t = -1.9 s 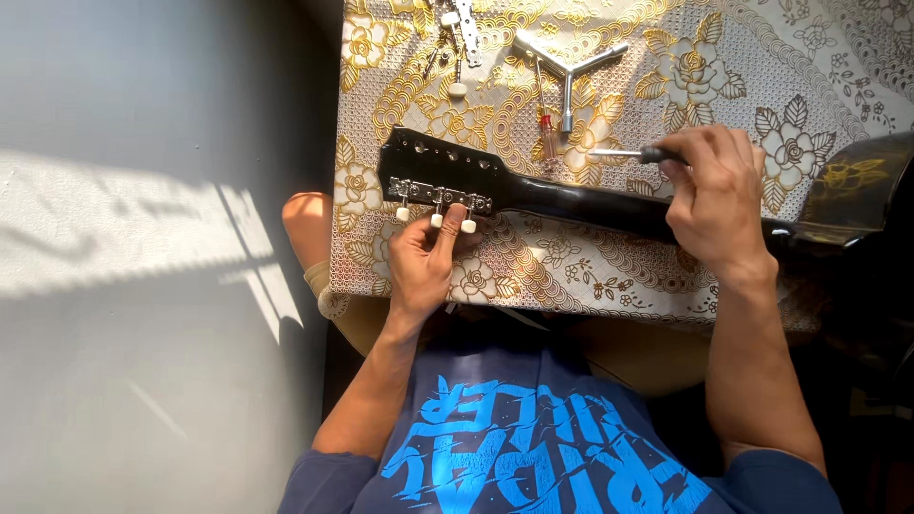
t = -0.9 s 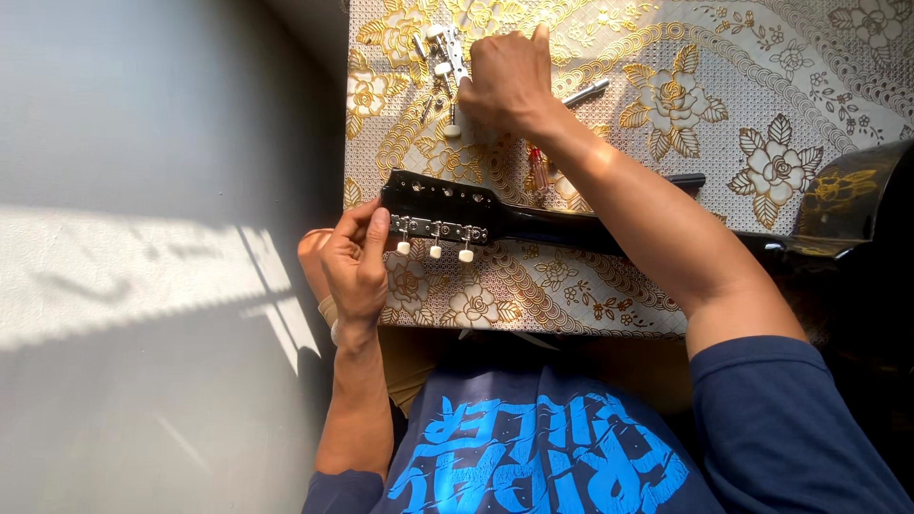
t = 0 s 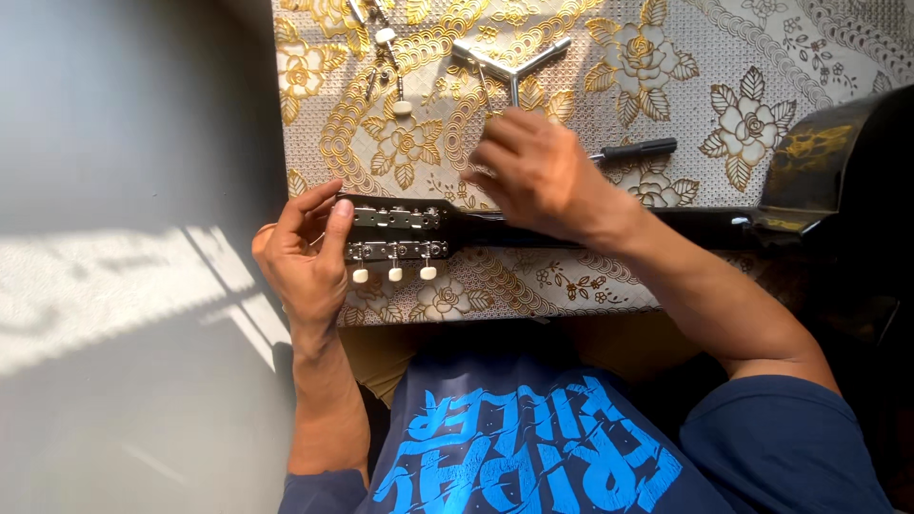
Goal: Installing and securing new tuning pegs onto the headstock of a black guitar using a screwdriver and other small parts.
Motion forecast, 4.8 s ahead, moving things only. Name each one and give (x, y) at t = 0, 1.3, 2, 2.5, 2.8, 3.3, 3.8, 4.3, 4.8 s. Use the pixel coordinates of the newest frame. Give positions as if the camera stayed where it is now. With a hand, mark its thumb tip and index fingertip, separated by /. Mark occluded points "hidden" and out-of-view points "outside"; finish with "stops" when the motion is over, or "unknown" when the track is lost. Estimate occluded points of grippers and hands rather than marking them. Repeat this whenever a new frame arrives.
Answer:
small red and clear screwdriver: (486, 97) (556, 146) hidden hidden hidden hidden hidden (507, 234) hidden
metal tuner mounting plate: (391, 217) (512, 177) stops
tiny silver screw: hidden hidden hidden (425, 204) (437, 212) (446, 213) (470, 217) (494, 221) hidden
left hand: (345, 201)/(333, 181) (281, 29)/(281, 25) outside/(309, 1) (410, 190)/(408, 196) (422, 197)/(421, 199) (442, 211)/(425, 201) (447, 194)/(444, 201) (491, 210)/(479, 193) (496, 161)/(488, 160)
right hand: (468, 175)/(483, 171) (563, 162)/(566, 159) (639, 184)/(625, 142) (511, 206)/(442, 198) (512, 213)/(454, 208) (523, 211)/(459, 201) (524, 225)/(474, 210) (501, 238)/(494, 211) (529, 215)/(528, 196)

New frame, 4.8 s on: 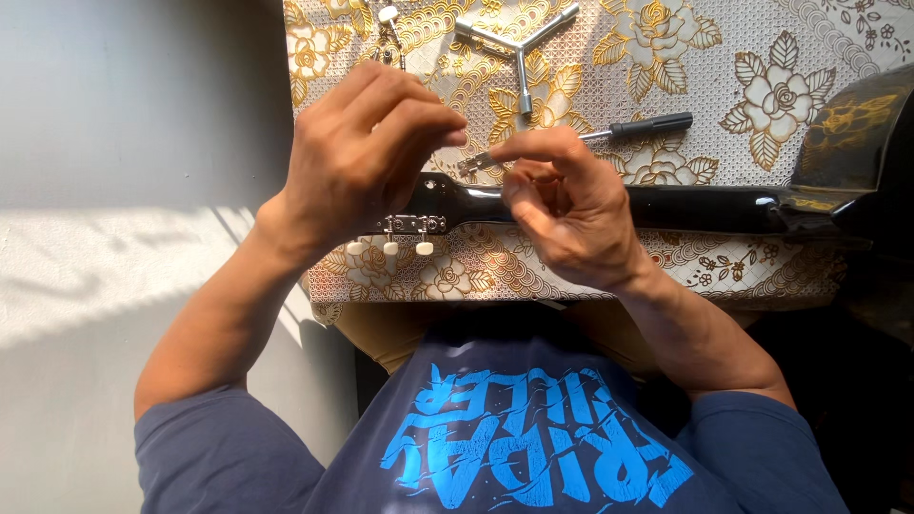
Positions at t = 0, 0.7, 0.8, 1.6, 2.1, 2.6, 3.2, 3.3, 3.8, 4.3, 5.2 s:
metal tuner mounting plate: (488, 158) (500, 155) (483, 150) (371, 179) (356, 174) (325, 181) (363, 173) (367, 171) (448, 185) (500, 153) (500, 153)
left hand: (459, 125)/(453, 125) (462, 163)/(444, 152) (454, 160)/(444, 146) (352, 184)/(342, 168) (352, 185)/(347, 170) (351, 186)/(344, 165) (354, 186)/(343, 164) (356, 186)/(346, 161) (353, 180)/(343, 148) (451, 276)/(446, 245) (478, 265)/(481, 263)
right hand: (505, 185)/(498, 163) (654, 140)/(664, 127) (655, 140)/(664, 127) (469, 160)/(456, 155) (419, 178)/(388, 172) (361, 179)/(361, 167) (491, 147)/(494, 137) (524, 146)/(533, 145) (508, 154)/(510, 159) (503, 226)/(508, 219) (520, 266)/(489, 257)

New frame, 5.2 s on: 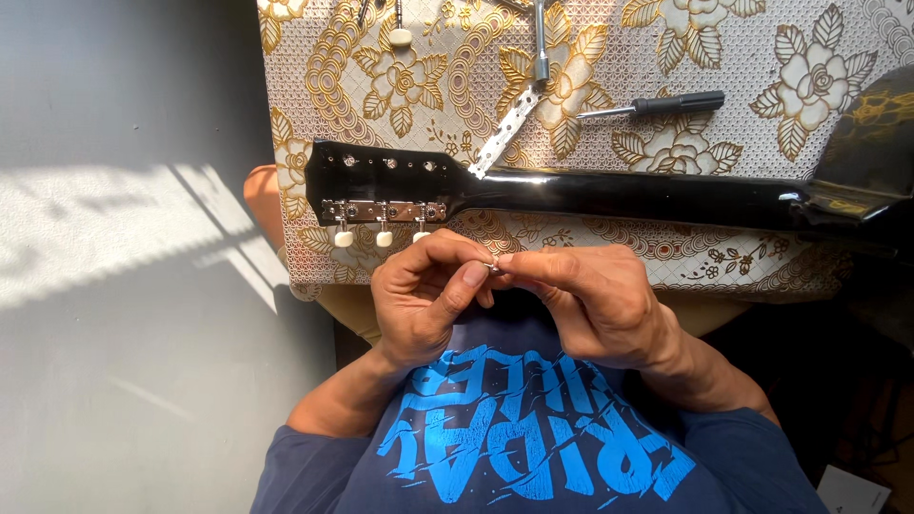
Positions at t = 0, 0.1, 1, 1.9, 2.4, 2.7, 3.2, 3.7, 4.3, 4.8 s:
small red and clear screwdriver: hidden hidden hidden hidden hidden hidden (363, 162) hidden hidden (297, 175)
metal tuner mounting plate: (506, 131) (506, 131) (508, 126) (364, 161) (342, 165) (338, 167) (329, 172) (318, 179) (342, 175) (363, 171)
tiny silver screw: (493, 267) (491, 267) (589, 207) hidden hidden hidden hidden hidden hidden hidden
left hand: (481, 266)/(484, 263) (482, 266)/(485, 263) (505, 165)/(464, 138) (338, 171)/(320, 136) (318, 168)/(303, 141) (318, 168)/(303, 138) (324, 177)/(265, 93) (312, 175)/(278, 124) (318, 174)/(298, 182) (308, 178)/(307, 163)
right hand: (531, 272)/(497, 262) (530, 275)/(497, 263) (602, 234)/(598, 213) (476, 157)/(428, 149) (397, 152)/(364, 149) (392, 164)/(347, 154) (384, 177)/(347, 164) (366, 174)/(362, 156) (328, 163)/(340, 157) (318, 171)/(306, 181)

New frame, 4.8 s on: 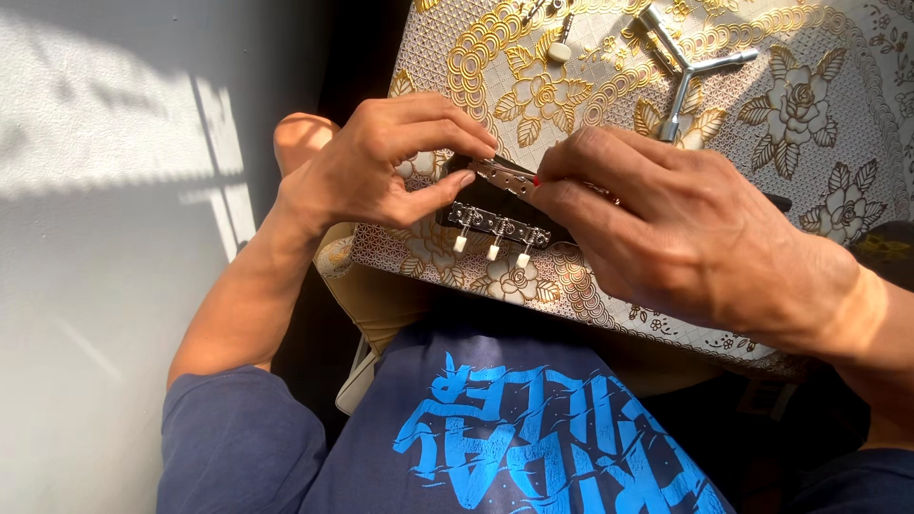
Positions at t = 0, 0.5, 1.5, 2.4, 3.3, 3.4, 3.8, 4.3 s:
small red and clear screwdriver: (540, 181) (635, 194) (764, 210) (774, 258) (723, 307) (717, 314) (686, 344) (652, 328)
left hand: (476, 172)/(489, 158) (475, 172)/(483, 154) (529, 17)/(529, 12) outside (603, 265)/(599, 265) (616, 278)/(616, 275) (629, 299)/(632, 300) (642, 316)/(635, 311)
right hand: (569, 185)/(552, 191) (509, 183)/(547, 166) (737, 236)/(791, 188) (772, 268)/(766, 232) (665, 323)/(665, 291) (672, 328)/(675, 302) (671, 336)/(683, 308) (646, 338)/(655, 301)

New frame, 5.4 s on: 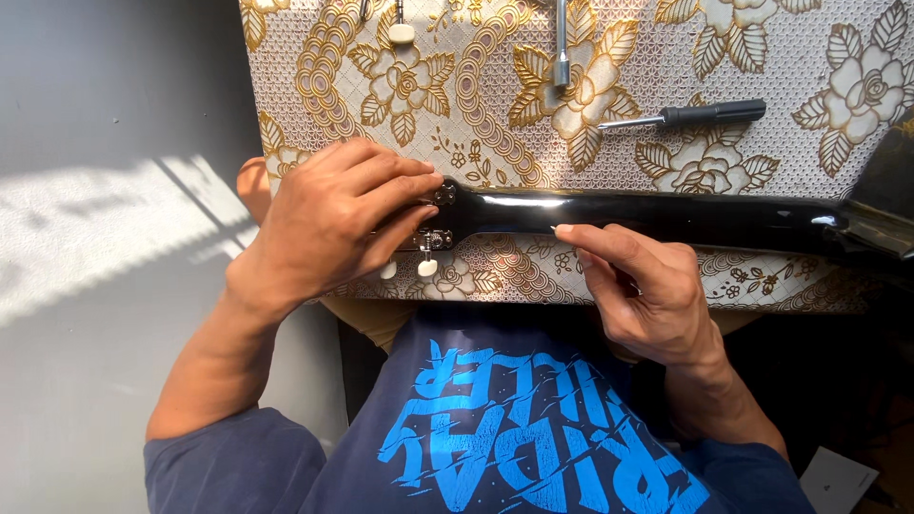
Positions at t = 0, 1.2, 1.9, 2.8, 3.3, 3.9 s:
small red and clear screwdriver: hidden hidden hidden (407, 233) (428, 228) (453, 223)
tiny silver screw: (553, 227) (444, 190) hidden hidden hidden hidden
right hand: (583, 252)/(563, 230) (503, 209)/(458, 195) (447, 199)/(489, 204) (455, 228)/(419, 223) (440, 247)/(455, 227) (510, 230)/(526, 251)

